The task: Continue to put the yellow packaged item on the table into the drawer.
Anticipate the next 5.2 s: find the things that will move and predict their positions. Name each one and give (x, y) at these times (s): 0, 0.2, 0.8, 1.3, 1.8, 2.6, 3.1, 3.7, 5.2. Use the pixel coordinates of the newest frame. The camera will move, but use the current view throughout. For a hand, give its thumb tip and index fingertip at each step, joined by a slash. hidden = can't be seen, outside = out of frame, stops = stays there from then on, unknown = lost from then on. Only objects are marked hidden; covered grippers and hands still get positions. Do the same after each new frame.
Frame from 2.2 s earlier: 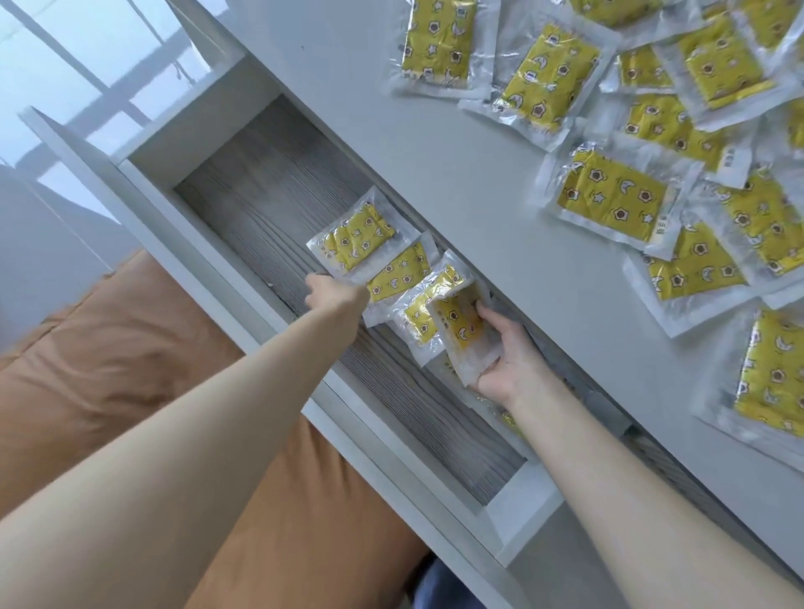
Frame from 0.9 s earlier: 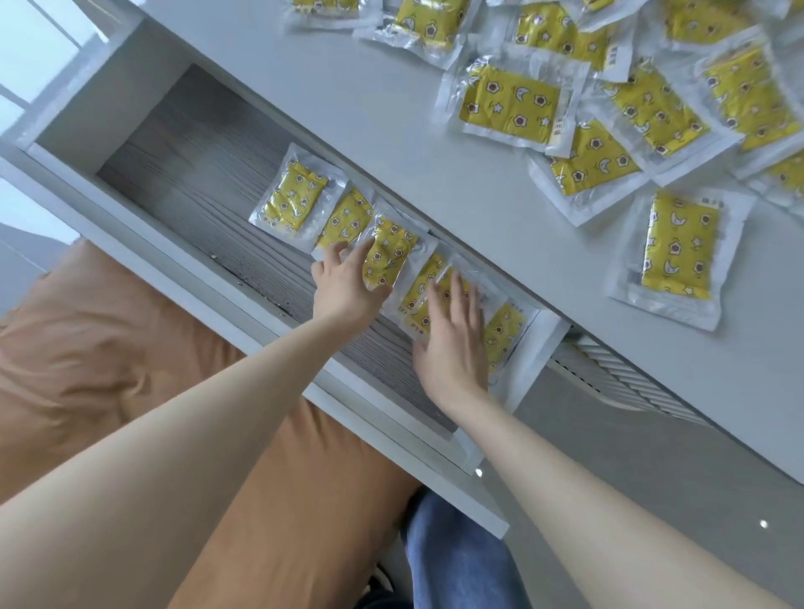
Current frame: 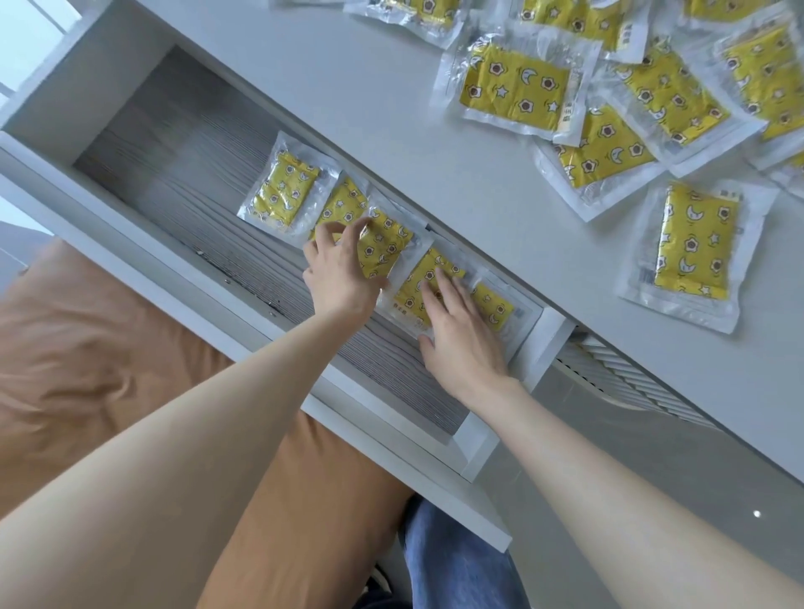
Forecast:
yellow sachet in clear wrapper: (425, 286) (420, 285) (438, 276) (438, 276) (438, 276) (438, 276) (438, 276) (438, 276) hidden
left hand: (386, 276)/(365, 213) (368, 259)/(340, 209) (305, 262)/(293, 230) (285, 241)/(271, 208) (276, 235)/(260, 192) unknown
right hand: (422, 327)/(426, 271) (420, 322)/(424, 267) (390, 296)/(361, 236) (356, 288)/(328, 243) (363, 285)/(334, 238) unknown

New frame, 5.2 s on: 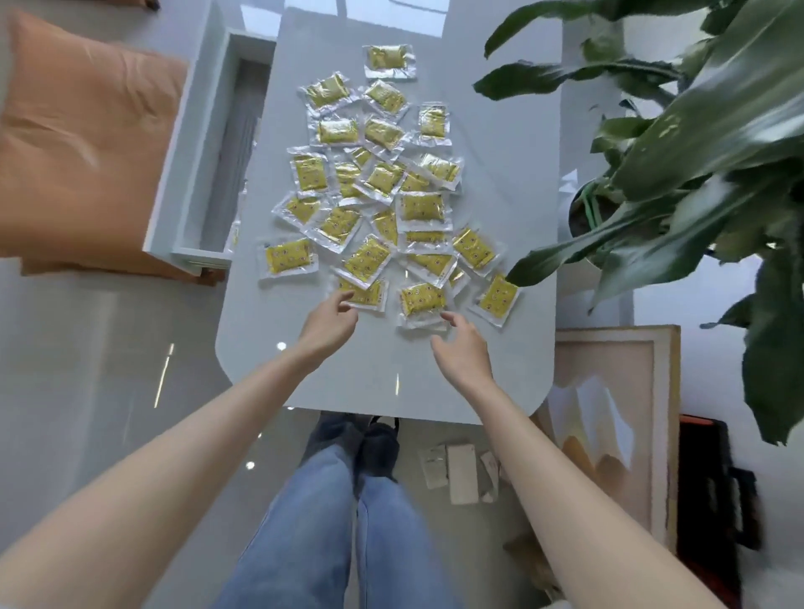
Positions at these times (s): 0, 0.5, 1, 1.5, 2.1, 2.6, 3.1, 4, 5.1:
pair of yellow sachets: (366, 260) (366, 260) (374, 256) (374, 270) (378, 284) (382, 285) (380, 279) (111, 329) outside
small stack of yellow sachets: (422, 299) (414, 299) (415, 312) (417, 317) (412, 331) (417, 331) (430, 333) (269, 349) outside
left hand: (349, 310)/(354, 287) (365, 268)/(354, 245) (374, 272)/(361, 237) (372, 291)/(366, 247) (379, 299)/(369, 260) (381, 299)/(372, 267) (383, 282)/(369, 281) (101, 325)/(100, 321) outside
right hand: (439, 335)/(441, 310) (425, 311)/(417, 277) (433, 322)/(419, 296) (423, 327)/(423, 314) (420, 333)/(417, 312) (418, 335)/(423, 314) (419, 322)/(427, 314) (239, 345)/(260, 329) outside

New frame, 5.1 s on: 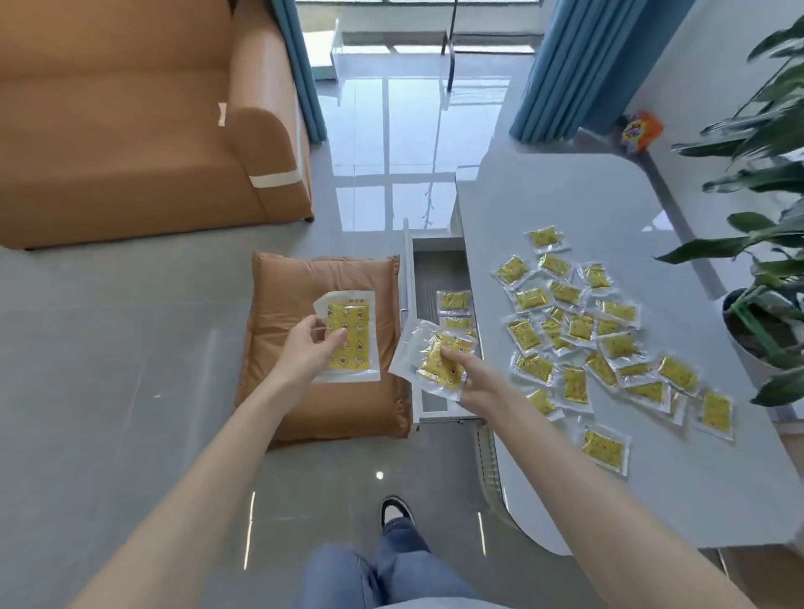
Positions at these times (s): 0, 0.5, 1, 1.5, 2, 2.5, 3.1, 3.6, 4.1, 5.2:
pair of yellow sachets: (348, 335) (347, 226) (450, 192) (521, 213) (460, 229) (451, 270) (451, 282) (450, 281) (469, 281) (469, 281)
small stack of yellow sachets: (440, 359) (431, 306) (488, 315) (510, 331) (449, 314) (453, 329) (467, 333) (477, 323) (477, 298) (488, 316)
left hand: (344, 327)/(343, 322) (351, 229)/(351, 228) (448, 196)/(446, 197) (517, 217)/(514, 214) (459, 233)/(461, 238) (451, 273)/(450, 272) (453, 285)/(464, 269) (451, 270)/(463, 271) (461, 255)/(472, 261) (446, 276)/(455, 280)
right hand: (435, 356)/(436, 354) (419, 283)/(415, 278) (484, 282)/(484, 283) (521, 298)/(524, 308) (462, 281)/(461, 287) (460, 296)/(461, 310) (461, 299)/(468, 314) (459, 297)/(467, 305) (460, 279)/(462, 279) (443, 291)/(445, 293)

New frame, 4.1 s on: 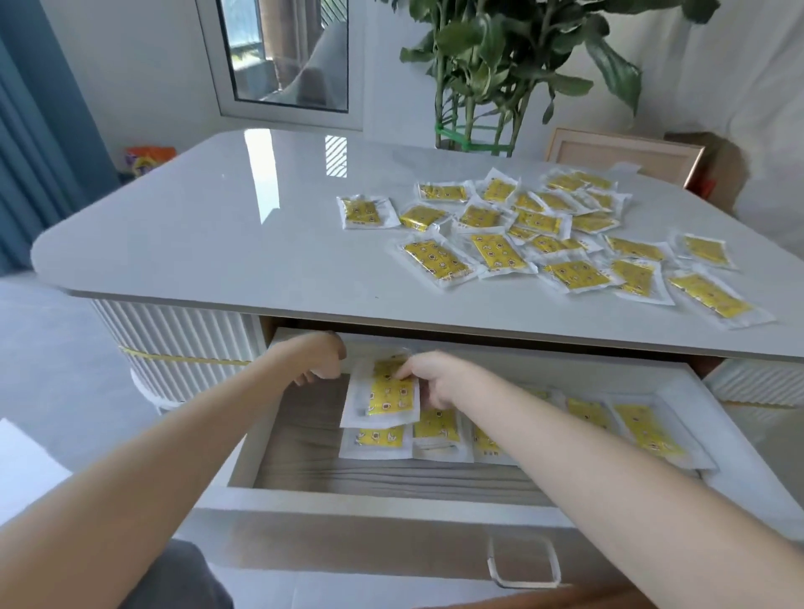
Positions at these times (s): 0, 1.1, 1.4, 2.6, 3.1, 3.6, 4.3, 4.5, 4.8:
small stack of yellow sachets: (388, 388) (425, 379) stops
bunch of yellow sachets: (436, 259) (436, 259) (436, 259) (429, 260) (482, 232) (477, 250) (482, 240) (483, 238) (492, 270)
yellow sachet in clear wrapper: (363, 212) (363, 212) (363, 212) (363, 212) (363, 212) (364, 206) (369, 222) (372, 222) (393, 258)
left hand: (330, 365)/(343, 351) (410, 399)/(415, 382) (418, 379)/(424, 375) (432, 266)/(438, 251) (427, 245)/(428, 231) (386, 205)/(370, 194) (381, 235)/(359, 219) (381, 224)/(369, 219) (417, 240)/(386, 246)
right hand: (393, 383)/(391, 379) (499, 397)/(494, 398) (521, 344)/(526, 341) (440, 257)/(464, 256) (514, 219)/(518, 221) (459, 247)/(509, 229) (466, 235)/(511, 216) (469, 216)/(513, 207) (482, 250)/(497, 253)

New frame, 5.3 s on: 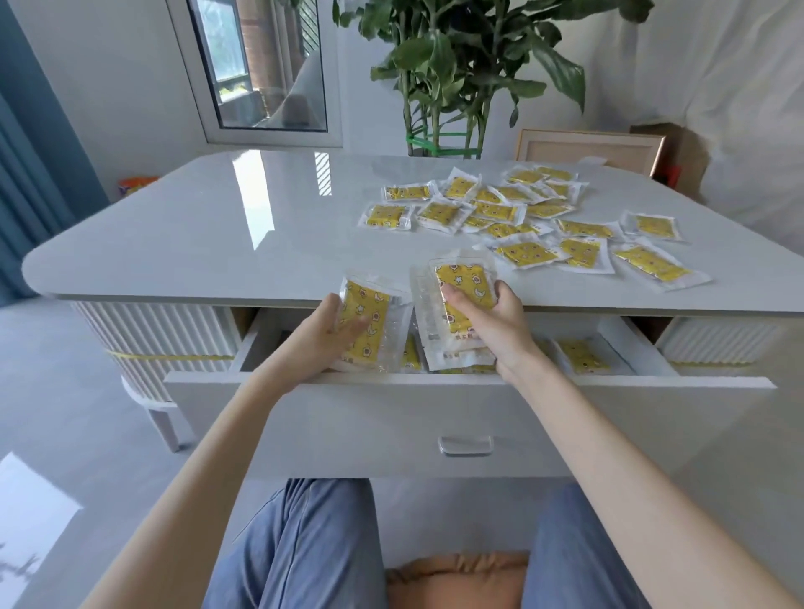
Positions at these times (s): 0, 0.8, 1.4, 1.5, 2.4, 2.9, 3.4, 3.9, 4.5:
bunch of yellow sachets: (462, 301) (418, 323) (401, 369) (393, 364) (398, 372) (373, 374) (332, 375) (406, 380) (406, 383)
yellow sachet in clear wrapper: (364, 324) (350, 365) (309, 368) (305, 367) (290, 377) (286, 390) (292, 387) stops
left hand: (372, 313)/(346, 325) (358, 355)/(344, 364) (305, 360)/(309, 370) (296, 364)/(302, 368) (291, 422)/(322, 366) (276, 379)/(303, 355) (279, 404)/(267, 389) (315, 432)/(353, 349) (296, 423)/(323, 354)
right hand: (444, 284)/(464, 278) (398, 314)/(412, 305) (388, 371)/(403, 363) (381, 365)/(392, 363) (390, 369)/(401, 364) (359, 370)/(366, 373) (311, 373)/(339, 367) (410, 375)/(418, 364) (398, 420)/(379, 364)

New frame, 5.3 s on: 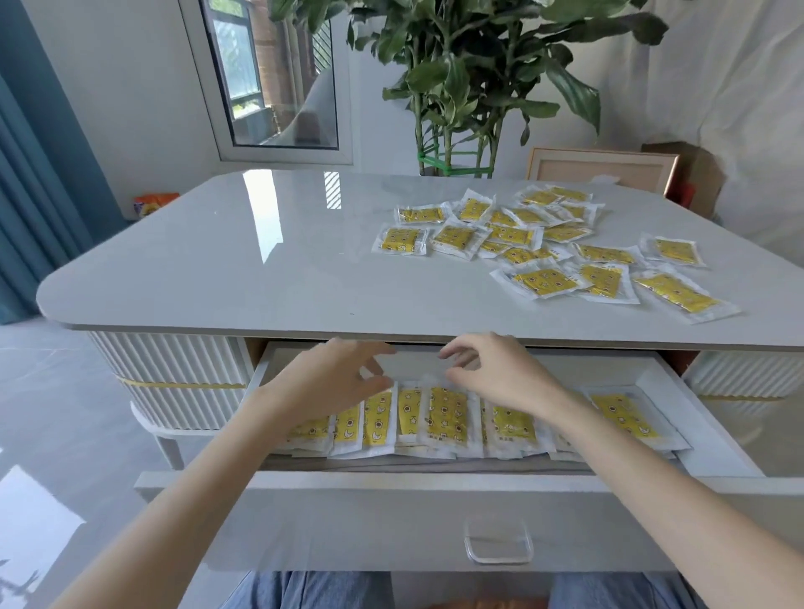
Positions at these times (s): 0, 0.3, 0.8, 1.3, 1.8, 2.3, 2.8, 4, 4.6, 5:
yellow sachet in clear wrapper: (401, 240) (401, 240) (401, 240) (398, 244) (373, 271) (361, 280) (354, 273) (364, 296) (363, 419) (377, 414)
bunch of yellow sachets: (545, 281) (545, 281) (512, 279) (482, 308) (482, 308) (491, 303) (435, 257) (451, 284) (462, 395) (479, 388)
yellow sachet in clear wrapper: (455, 237) (455, 237) (455, 237) (453, 234) (427, 265) (427, 265) hidden hidden hidden hidden
left hand: (394, 377)/(402, 343) (426, 282)/(434, 258) (426, 248)/(412, 224) (402, 235)/(406, 240) (390, 261)/(380, 263) (382, 271)/(358, 243) (363, 260)/(341, 234) (357, 283)/(353, 259) (356, 421)/(382, 405) (364, 420)/(379, 402)
right hand: (445, 369)/(435, 355) (509, 290)/(501, 276) (486, 283)/(489, 267) (453, 249)/(454, 232) (449, 240)/(443, 242) (471, 307)/(505, 262) (429, 248)/(446, 234) (423, 297)/(438, 281) (455, 413)/(454, 411) (473, 405)/(473, 396)

